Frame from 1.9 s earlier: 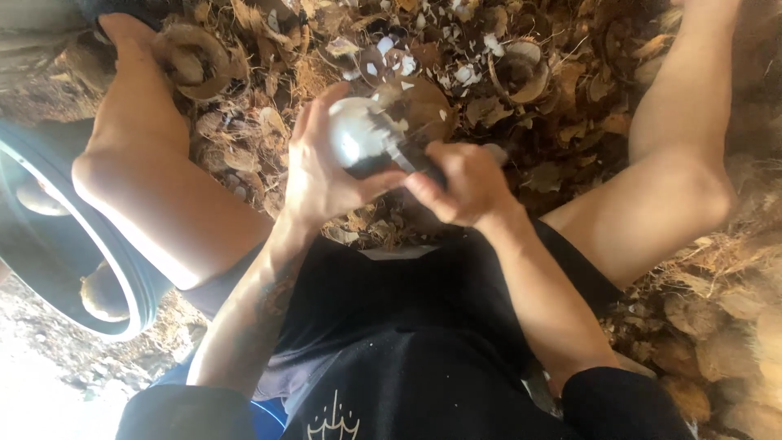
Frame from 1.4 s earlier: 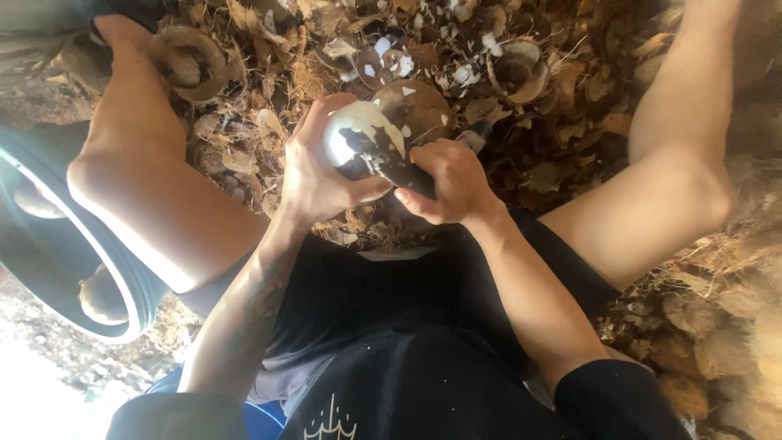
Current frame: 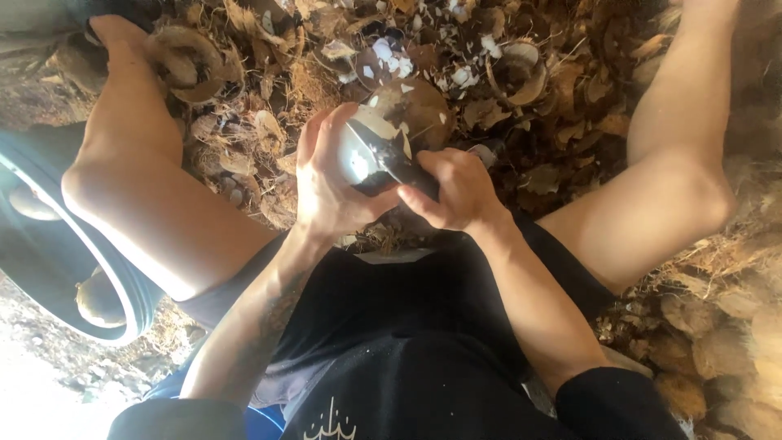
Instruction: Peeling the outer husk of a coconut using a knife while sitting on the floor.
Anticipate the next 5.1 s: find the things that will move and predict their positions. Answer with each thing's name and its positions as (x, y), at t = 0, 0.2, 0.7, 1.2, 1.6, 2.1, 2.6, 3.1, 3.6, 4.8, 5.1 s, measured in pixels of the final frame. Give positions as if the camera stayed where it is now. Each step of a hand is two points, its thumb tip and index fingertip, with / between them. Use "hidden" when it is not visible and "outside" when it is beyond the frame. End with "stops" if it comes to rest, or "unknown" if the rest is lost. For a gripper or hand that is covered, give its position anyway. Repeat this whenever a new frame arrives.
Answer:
black-handled knife: (396, 161) (430, 125) (399, 162) (403, 158) (387, 167) (425, 133) (376, 164) (423, 126) (387, 165) (374, 177) (383, 174)
left hand: (416, 185)/(356, 103) (409, 183)/(355, 106) (414, 186)/(361, 107) (396, 183)/(348, 104) (405, 180)/(359, 101) (395, 186)/(352, 109) (395, 179)/(349, 104) (392, 170)/(345, 105) (409, 178)/(364, 101) (397, 184)/(354, 93) (401, 181)/(356, 98)
right hand: (394, 197)/(426, 187) (431, 156)/(444, 170) (399, 194)/(426, 189) (400, 190)/(422, 183) (384, 200)/(416, 187) (431, 159)/(448, 184) (371, 186)/(397, 188) (433, 150)/(454, 180) (374, 193)/(401, 204) (374, 208)/(407, 200) (378, 204)/(415, 187)

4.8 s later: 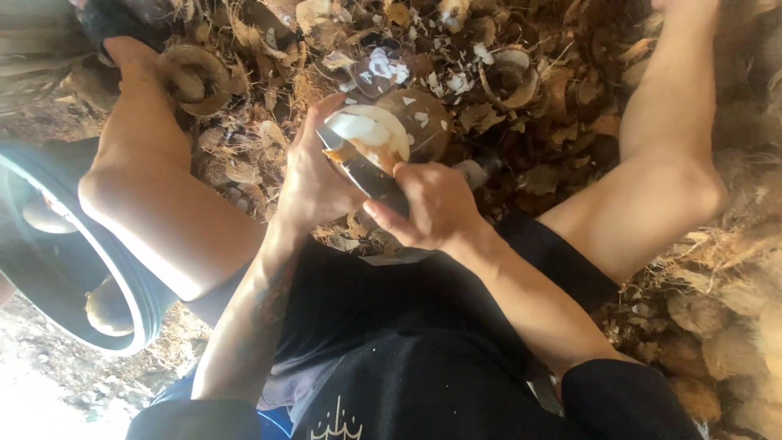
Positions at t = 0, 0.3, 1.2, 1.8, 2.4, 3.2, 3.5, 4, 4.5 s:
black-handled knife: (367, 175) (375, 173) (367, 178) (441, 108) (380, 178) (388, 170) (423, 131) (403, 162) (402, 148)
left hand: (389, 182)/(344, 96) (392, 179)/(346, 101) (392, 176)/(348, 96) (395, 180)/(352, 100) (405, 161)/(350, 96) (412, 170)/(349, 106) (409, 174)/(347, 103) stops
right hand: (367, 203)/(399, 197) (372, 202)/(407, 185) (366, 210)/(406, 193) (452, 128)/(448, 152) (374, 201)/(415, 187) (381, 196)/(412, 184) (423, 160)/(437, 180) (397, 189)/(422, 189) (403, 174)/(423, 192)

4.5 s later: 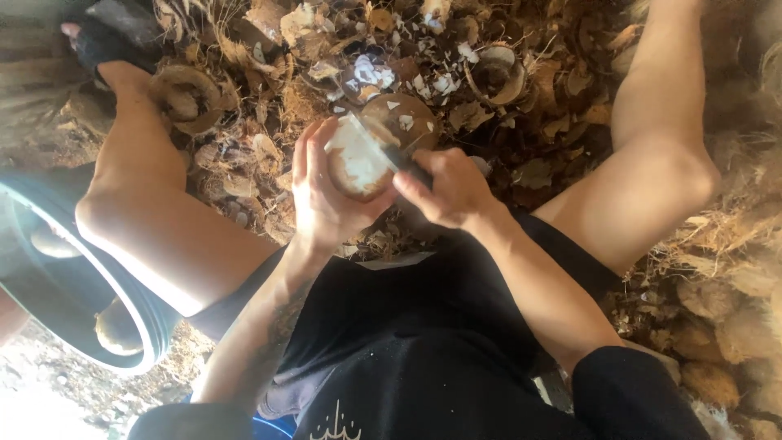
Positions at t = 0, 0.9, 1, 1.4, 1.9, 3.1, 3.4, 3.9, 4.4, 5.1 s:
black-handled knife: (391, 152) (379, 162) (376, 168) (388, 137) (385, 136) (368, 180) (385, 152) (364, 181) (397, 135) (388, 149)
left hand: (398, 179)/(334, 116) (390, 165)/(330, 112) (397, 178)/(331, 114) (397, 168)/(335, 113) (398, 175)/(337, 118) (392, 189)/(349, 122) (387, 186)/(347, 122) (393, 185)/(347, 116) (393, 184)/(352, 119) (390, 197)/(350, 125)
right hand: (392, 177)/(416, 193) (379, 185)/(406, 191) (375, 192)/(404, 195) (392, 160)/(406, 177) (396, 167)/(403, 185) (373, 208)/(403, 206) (382, 179)/(411, 183) (369, 204)/(396, 203) (395, 158)/(417, 173) (389, 174)/(415, 184)

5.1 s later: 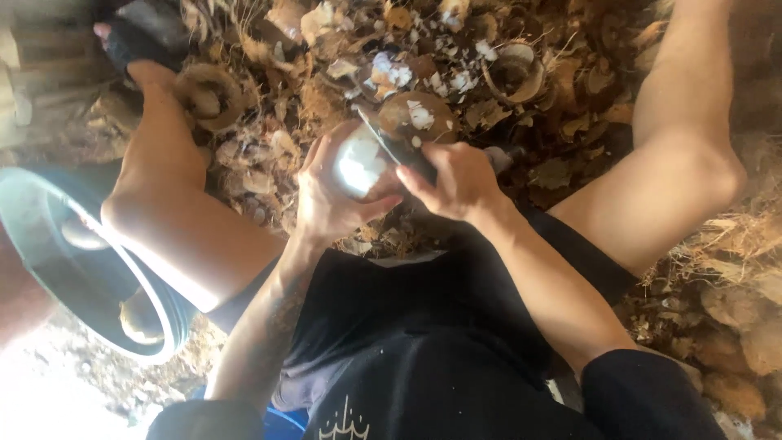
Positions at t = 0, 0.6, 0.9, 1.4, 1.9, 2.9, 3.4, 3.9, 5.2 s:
partly peeled white coconut: (364, 163) (366, 159) (364, 162) (363, 163) (364, 162) (366, 164) (360, 152) (365, 155) (375, 151)
black-handled knife: (397, 148) (396, 164) (412, 150) (408, 153) (440, 132) (472, 96) (396, 176) (393, 178) (407, 157)
left hand: (398, 196)/(359, 124) (398, 193)/(356, 122) (392, 195)/(353, 127) (393, 197)/(351, 124) (396, 208)/(352, 112) (397, 205)/(367, 121) (395, 194)/(353, 114) (394, 182)/(360, 117) (404, 176)/(360, 103)
right hand: (397, 173)/(423, 183) (398, 183)/(424, 192) (419, 166)/(440, 189) (414, 175)/(434, 187) (437, 153)/(467, 179) (467, 116)/(485, 151) (396, 203)/(425, 204) (395, 206)/(422, 185) (409, 185)/(435, 175)

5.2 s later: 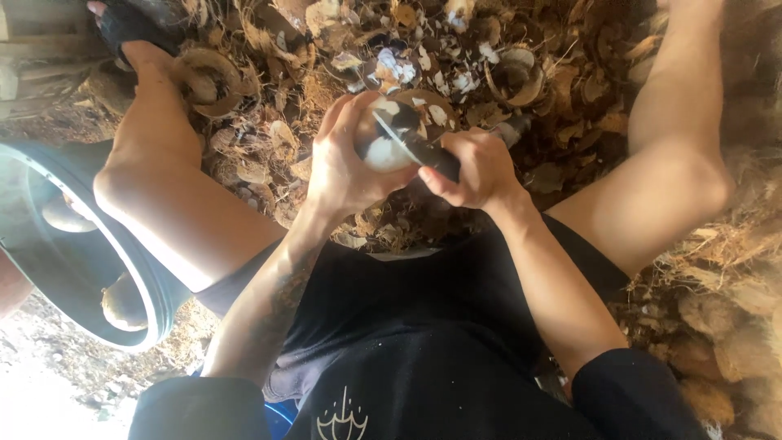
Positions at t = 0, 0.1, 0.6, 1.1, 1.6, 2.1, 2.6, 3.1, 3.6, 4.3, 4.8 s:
partly peeled white coconut: (389, 137) (390, 134) (381, 135) (375, 146) (376, 144) (373, 159) (372, 154) (383, 155) (380, 154) (381, 165) (380, 161)
black-handled knife: (417, 147) (424, 136) (406, 160) (390, 169) (421, 149) (464, 101) (409, 151) (401, 163) (392, 179) (415, 158) (412, 157)
left hand: (415, 164)/(377, 88) (420, 167)/(381, 89) (408, 166)/(364, 91) (399, 170)/(377, 98) (391, 160)/(377, 96) (394, 172)/(374, 112) (387, 143)/(359, 79) (406, 195)/(381, 111) (405, 194)/(377, 111) (407, 192)/(381, 120) (408, 196)/(383, 117)
right hand: (418, 174)/(442, 168) (423, 161)/(446, 167) (412, 191)/(437, 182) (391, 199)/(416, 180) (421, 172)/(441, 156) (470, 127)/(485, 146) (407, 182)/(429, 185) (401, 194)/(424, 186) (398, 208)/(426, 188) (413, 189)/(434, 179) (420, 179)/(441, 183)

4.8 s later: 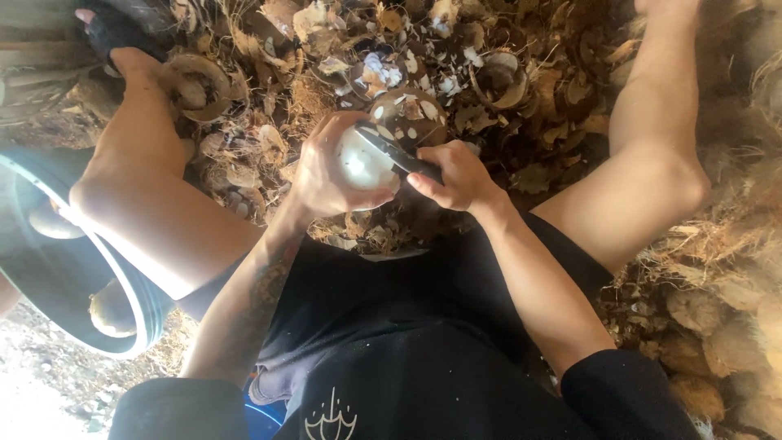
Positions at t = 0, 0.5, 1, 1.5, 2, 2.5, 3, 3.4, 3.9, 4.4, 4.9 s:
partly peeled white coconut: (367, 160) (349, 158) (366, 159) (367, 160) (370, 162) (366, 159) (370, 154) (366, 153) (364, 154) (364, 153) (362, 162)
black-handled knife: (400, 156) (403, 153) (377, 171) (397, 165) (381, 165) (437, 137) (372, 176) (390, 165) (436, 139) (370, 170) (448, 125)
left hand: (395, 195)/(369, 116) (374, 150)/(340, 115) (381, 181)/(367, 115) (386, 178)/(372, 115) (388, 185)/(376, 119) (378, 172)/(364, 114) (391, 178)/(370, 109) (384, 174)/(363, 110) (382, 167)/(359, 112) (392, 174)/(363, 113) (388, 188)/(362, 124)
right hand: (407, 179)/(429, 182) (404, 175)/(425, 182) (383, 200)/(409, 186) (400, 190)/(422, 179) (385, 195)/(410, 186) (439, 157)/(464, 175) (378, 206)/(408, 191) (392, 193)/(416, 180) (435, 160)/(454, 175) (376, 199)/(404, 186) (449, 149)/(470, 173)

